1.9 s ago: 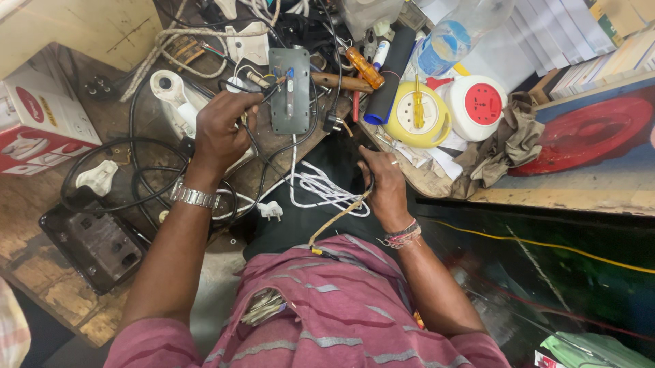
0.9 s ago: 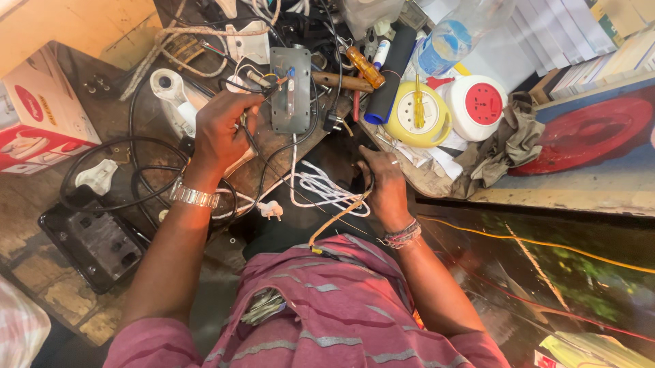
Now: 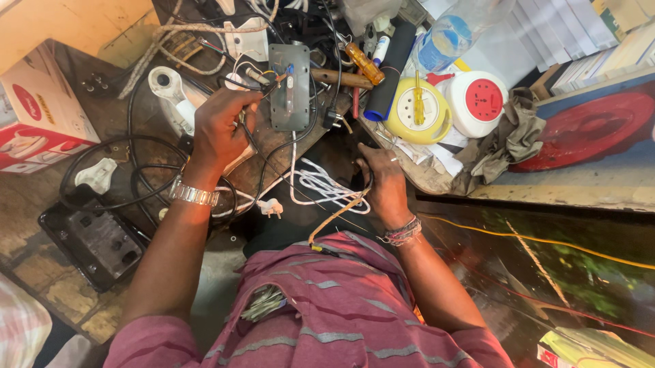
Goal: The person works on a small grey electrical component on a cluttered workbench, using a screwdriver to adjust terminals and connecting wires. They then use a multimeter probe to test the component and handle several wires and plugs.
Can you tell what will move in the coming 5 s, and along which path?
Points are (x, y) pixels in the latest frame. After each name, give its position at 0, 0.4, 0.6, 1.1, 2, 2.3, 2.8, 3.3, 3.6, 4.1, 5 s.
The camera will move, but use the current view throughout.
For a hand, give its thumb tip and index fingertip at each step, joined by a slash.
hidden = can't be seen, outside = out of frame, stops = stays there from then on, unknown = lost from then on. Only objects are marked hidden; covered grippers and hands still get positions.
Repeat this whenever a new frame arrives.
black taped test probe with thin black lead: (258, 95) (258, 94) (259, 94) (260, 94) (259, 95) (265, 97) (280, 98) (282, 102) stops
test probe with blue band and beige-wrapped lead: (360, 153) (362, 153) (363, 153) (364, 152) (369, 144) (379, 139) (371, 127) (382, 98) (387, 101) (383, 99) (374, 98)
left hand: (252, 106)/(257, 96) (255, 106)/(260, 96) (256, 107)/(261, 96) (256, 108)/(262, 95) (254, 104)/(257, 97) (268, 106)/(269, 98) (278, 118)/(286, 96) (290, 128)/(287, 105) (292, 131)/(286, 110) (288, 129)/(284, 109) (287, 126)/(285, 108)
right hand: (360, 162)/(361, 144) (361, 164)/(362, 144) (362, 163)/(362, 143) (363, 162)/(364, 144) (370, 161)/(370, 143) (382, 153)/(381, 136) (374, 136)/(375, 118) (394, 102)/(388, 93) (397, 104)/(390, 95) (392, 103)/(386, 93) (384, 106)/(381, 93)

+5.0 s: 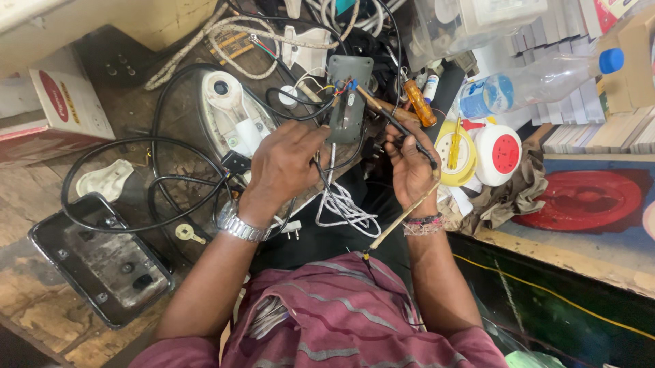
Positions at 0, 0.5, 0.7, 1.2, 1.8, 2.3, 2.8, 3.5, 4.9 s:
black taped test probe with thin black lead: (322, 123) (309, 135) (305, 133) (295, 124) (301, 124) (268, 124) (266, 125) (266, 125) (298, 126)
test probe with blue band and beige-wrapped lead: (400, 127) (422, 168) (414, 181) (391, 178) (393, 172) (418, 183) (411, 190) (411, 194) (409, 195)
left hand: (323, 147)/(326, 129) (306, 148)/(313, 135) (297, 142)/(305, 133) (285, 132)/(298, 123) (290, 134)/(300, 123) (275, 123)/(281, 115) (275, 120)/(280, 112) (274, 121)/(280, 113) (303, 145)/(310, 129)
right hand: (410, 138)/(405, 122) (430, 176)/(431, 165) (417, 187)/(417, 177) (386, 178)/(392, 166) (391, 177)/(395, 164) (416, 191)/(421, 178) (408, 196)/(413, 184) (405, 198)/(411, 186) (402, 198)/(409, 185)

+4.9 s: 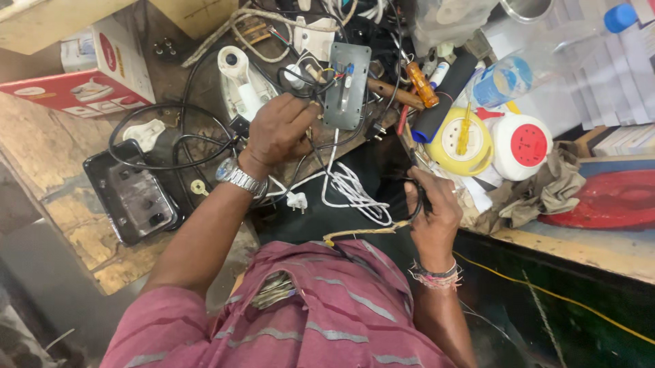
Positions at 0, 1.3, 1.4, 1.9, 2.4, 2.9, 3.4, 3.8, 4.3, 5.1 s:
black taped test probe with thin black lead: (308, 107) (311, 114) (310, 114) (308, 109) (298, 141) (370, 145) (384, 150) (425, 156) (421, 155) (411, 153)
test probe with blue band and beige-wrapped lead: (414, 181) (417, 180) (414, 179) (411, 177) (427, 174) (384, 149) (393, 153) (430, 155) (427, 155) (419, 152)
black plug with black cord: (239, 126) (239, 126) (239, 126) (239, 126) (239, 126) (239, 126) (239, 126) (238, 122) (149, 11) (232, 67)
left hand: (313, 127)/(317, 110) (298, 125)/(315, 105) (298, 126)/(314, 106) (299, 126)/(313, 105) (298, 158)/(301, 141) (335, 202)/(361, 169) (286, 172)/(299, 133) (236, 125)/(227, 108) (153, 43)/(154, 31) (231, 84)/(217, 52)
right hand: (407, 184)/(414, 170) (412, 189)/(419, 173) (410, 189)/(417, 172) (408, 189)/(415, 173) (425, 185)/(432, 169) (372, 188)/(375, 164) (383, 191)/(389, 175) (422, 192)/(428, 176) (417, 193)/(422, 176) (409, 192)/(413, 176)

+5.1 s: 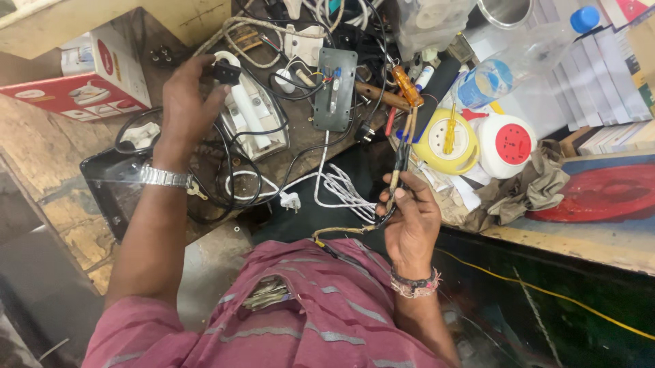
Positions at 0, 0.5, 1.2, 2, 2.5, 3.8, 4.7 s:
black taped test probe with thin black lead: (400, 153) (372, 144) (181, 94) (216, 23) (215, 13) (190, 140) (196, 147)
test probe with blue band and beige-wrapped lead: (407, 152) (382, 144) (407, 154) (415, 144) (412, 143) (393, 143) (341, 123)
black plug with black cord: (225, 73) (227, 72) (227, 72) (227, 72) (227, 72) (224, 133) (224, 138)
left hand: (226, 90)/(211, 59) (299, 187)/(320, 166) (181, 96)/(191, 72) (225, 31)/(224, 21) (220, 24)/(215, 21) (192, 142)/(193, 131) (201, 144)/(195, 137)
right hand: (399, 191)/(403, 176) (372, 185)/(375, 169) (400, 165)/(400, 146) (419, 152)/(420, 140) (415, 151)/(417, 140) (398, 150)/(396, 139) (339, 131)/(339, 110)

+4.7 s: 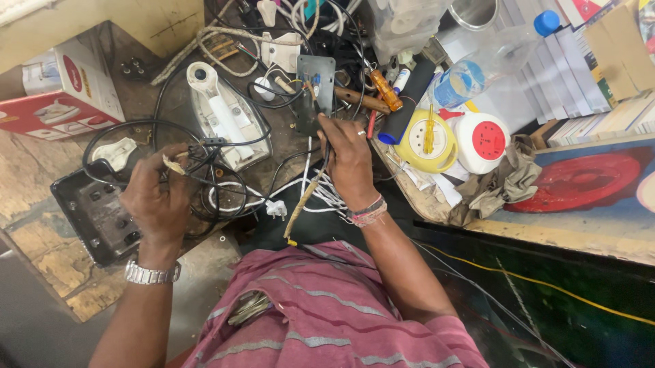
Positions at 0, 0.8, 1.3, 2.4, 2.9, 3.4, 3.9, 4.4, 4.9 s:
black taped test probe with thin black lead: (176, 160) (177, 163) (181, 164) (179, 164) (180, 169) (182, 170) (192, 155) (205, 153) (213, 151)
left hand: (181, 157)/(174, 150) (182, 161)/(178, 152) (183, 162)/(177, 151) (184, 162)/(179, 151) (185, 167)/(178, 155) (188, 168)/(180, 156) (195, 158)/(191, 143) (204, 161)/(203, 145) (215, 161)/(208, 152)
right hand: (321, 135)/(320, 115) (324, 138)/(317, 113) (327, 140)/(325, 120) (325, 137)/(323, 116) (329, 138)/(331, 122) (331, 136)/(332, 120) (331, 136)/(333, 121) (334, 137)/(333, 121) (338, 137)/(338, 122)

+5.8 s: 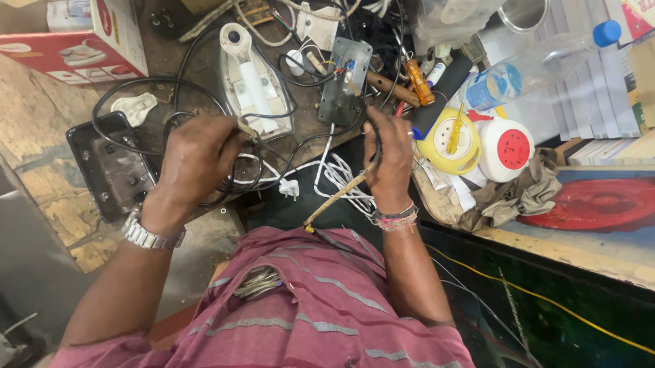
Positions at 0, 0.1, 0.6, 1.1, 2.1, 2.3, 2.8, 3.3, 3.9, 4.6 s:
black taped test probe with thin black lead: (244, 126) (243, 129) (233, 130) (237, 136) (227, 118) (229, 119) (232, 119) (229, 124) (222, 128) (221, 128)
test probe with blue band and beige-wrapped lead: (372, 125) (364, 123) (377, 126) (377, 107) (377, 45) (376, 46) (378, 46) (381, 49) (374, 53) (368, 56)
left hand: (241, 136)/(236, 128) (239, 138)/(237, 128) (228, 137)/(226, 127) (231, 143)/(229, 131) (230, 127)/(222, 119) (231, 131)/(223, 122) (233, 131)/(227, 122) (231, 134)/(225, 125) (223, 139)/(218, 127) (222, 138)/(216, 126)
right hand: (367, 125)/(371, 109) (362, 129)/(366, 112) (374, 129)/(379, 115) (374, 109)/(379, 96) (382, 49)/(378, 37) (380, 50)/(377, 37) (390, 48)/(381, 38) (386, 51)/(383, 38) (370, 52)/(373, 42) (368, 59)/(367, 45)

